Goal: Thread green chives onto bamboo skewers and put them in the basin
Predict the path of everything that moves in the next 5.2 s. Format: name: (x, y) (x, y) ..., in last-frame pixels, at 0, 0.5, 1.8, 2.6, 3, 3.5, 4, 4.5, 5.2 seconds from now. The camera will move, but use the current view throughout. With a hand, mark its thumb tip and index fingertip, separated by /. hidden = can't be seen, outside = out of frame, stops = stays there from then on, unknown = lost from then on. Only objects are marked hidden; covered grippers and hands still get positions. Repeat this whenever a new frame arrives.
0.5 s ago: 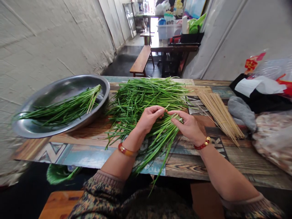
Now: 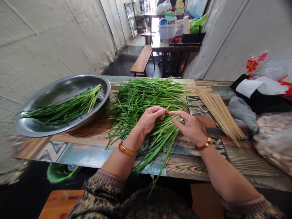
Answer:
bunch of green chives on a bamboo skewer: (163, 138) (164, 138) (162, 138) (165, 142) (167, 144) (165, 140) stops
left hand: (167, 110)/(167, 114) (167, 111)/(167, 114) (172, 118)/(169, 125) (167, 126)/(169, 126) (166, 125)/(167, 125) (166, 114)/(168, 113) (168, 116)/(168, 117) (166, 113)/(166, 115) (167, 113)/(166, 117)
right hand: (173, 119)/(168, 114) (173, 119)/(169, 115) (172, 118)/(173, 113) (172, 124)/(171, 124) (171, 127)/(170, 126) (172, 120)/(168, 116) (173, 118)/(170, 111) (173, 120)/(167, 114) (173, 120)/(167, 114)

